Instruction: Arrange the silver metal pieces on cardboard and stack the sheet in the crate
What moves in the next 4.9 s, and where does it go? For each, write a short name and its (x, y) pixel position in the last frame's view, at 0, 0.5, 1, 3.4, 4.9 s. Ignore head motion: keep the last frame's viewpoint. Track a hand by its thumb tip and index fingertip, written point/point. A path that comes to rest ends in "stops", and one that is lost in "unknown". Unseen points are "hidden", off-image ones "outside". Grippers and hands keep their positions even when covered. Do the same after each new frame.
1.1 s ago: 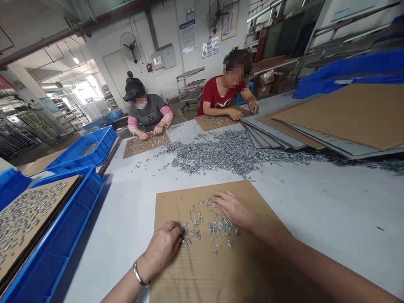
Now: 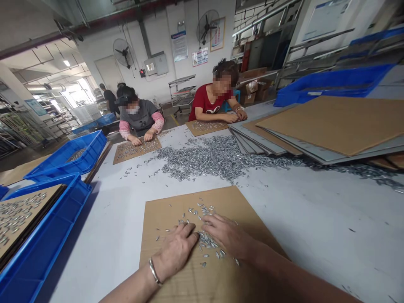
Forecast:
left hand: (183, 240)/(194, 237) (171, 210)/(176, 210) (166, 210)/(167, 208) (166, 212)/(168, 212) (175, 272)/(185, 262)
right hand: (214, 233)/(206, 236) (205, 209)/(199, 211) (212, 174)/(226, 165) (215, 172)/(214, 174) (207, 282)/(192, 269)

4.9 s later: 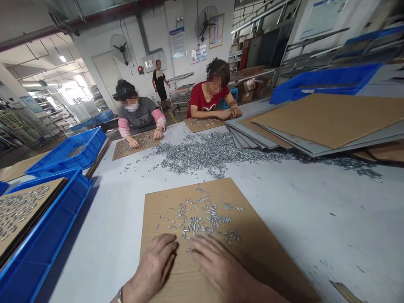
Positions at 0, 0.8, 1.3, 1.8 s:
scattered silver metal pieces: (199, 222) (199, 228) (195, 232) (198, 219)
left hand: (174, 254)/(183, 245) (174, 239)/(179, 234) (170, 217)/(176, 211) (175, 199)/(179, 192)
right hand: (203, 262)/(189, 252) (247, 256)/(223, 246) (223, 224)/(209, 218) (206, 189)/(199, 185)

